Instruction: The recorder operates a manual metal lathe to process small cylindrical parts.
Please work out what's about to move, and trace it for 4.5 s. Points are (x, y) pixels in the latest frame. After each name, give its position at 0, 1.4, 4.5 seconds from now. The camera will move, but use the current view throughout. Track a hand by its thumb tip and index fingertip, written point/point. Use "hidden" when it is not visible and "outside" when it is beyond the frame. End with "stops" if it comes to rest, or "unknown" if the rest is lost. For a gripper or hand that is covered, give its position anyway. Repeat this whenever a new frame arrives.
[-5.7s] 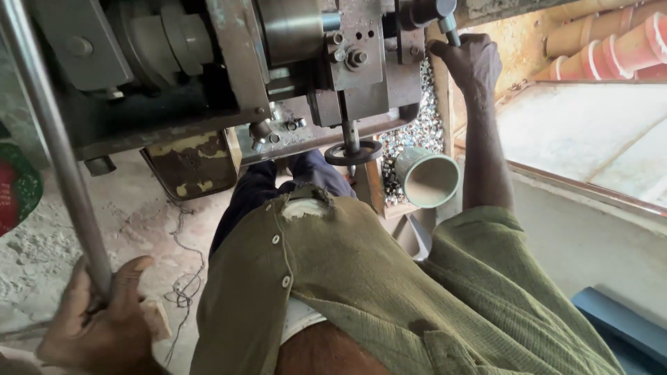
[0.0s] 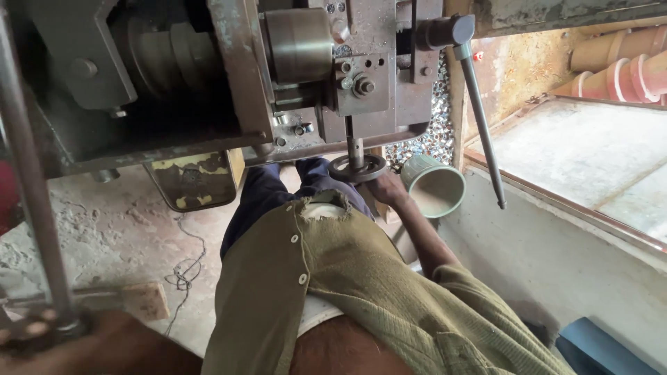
long steel lever: (29, 167) (59, 170) (8, 180)
left hand: (43, 313)/(3, 344) (80, 304)/(66, 313) (17, 328)/outside
right hand: (360, 175)/(352, 168) (352, 174)/(349, 170) (343, 175)/(334, 173)

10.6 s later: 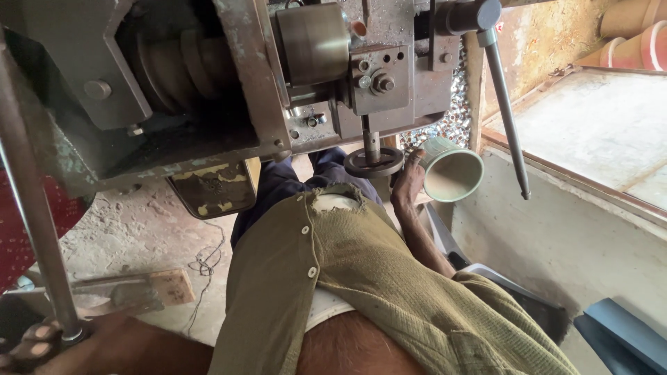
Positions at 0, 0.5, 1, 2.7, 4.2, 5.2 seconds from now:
long steel lever: hidden (29, 183) (61, 178) (31, 187) hidden (26, 180)
right hand: (424, 153)/(400, 175) (373, 164)/(370, 167) (376, 168)/(368, 160) (426, 160)/(401, 183) (352, 174)/(351, 170) (427, 153)/(392, 166)

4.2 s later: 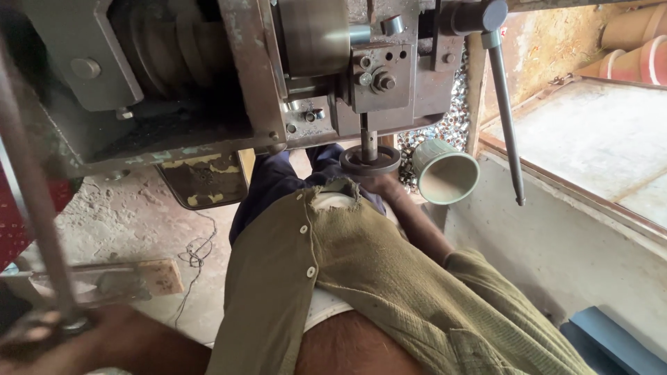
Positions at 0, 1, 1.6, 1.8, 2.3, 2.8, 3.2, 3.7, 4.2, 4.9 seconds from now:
long steel lever: hidden (14, 166) (19, 168) (17, 171) (40, 166) (47, 155) (11, 164) (15, 164) (20, 165) (24, 165)
right hand: (350, 172)/(349, 167) (426, 153)/(390, 165) (379, 164)/(367, 175) (362, 162)/(352, 158) (364, 165)/(354, 162) (351, 167)/(348, 165) (357, 179)/(355, 172) (369, 182)/(362, 179) (426, 158)/(394, 172) (378, 165)/(367, 170)

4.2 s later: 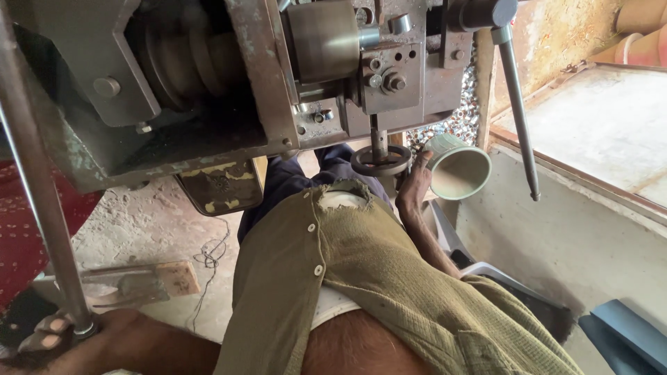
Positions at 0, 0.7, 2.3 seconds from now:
long steel lever: (35, 172) (39, 172) (29, 152)
left hand: outside/(11, 337) (17, 362)/(35, 324) (49, 330)/(23, 347)
right hand: (433, 154)/(401, 169) (384, 162)/(374, 168) (395, 163)/(390, 154)

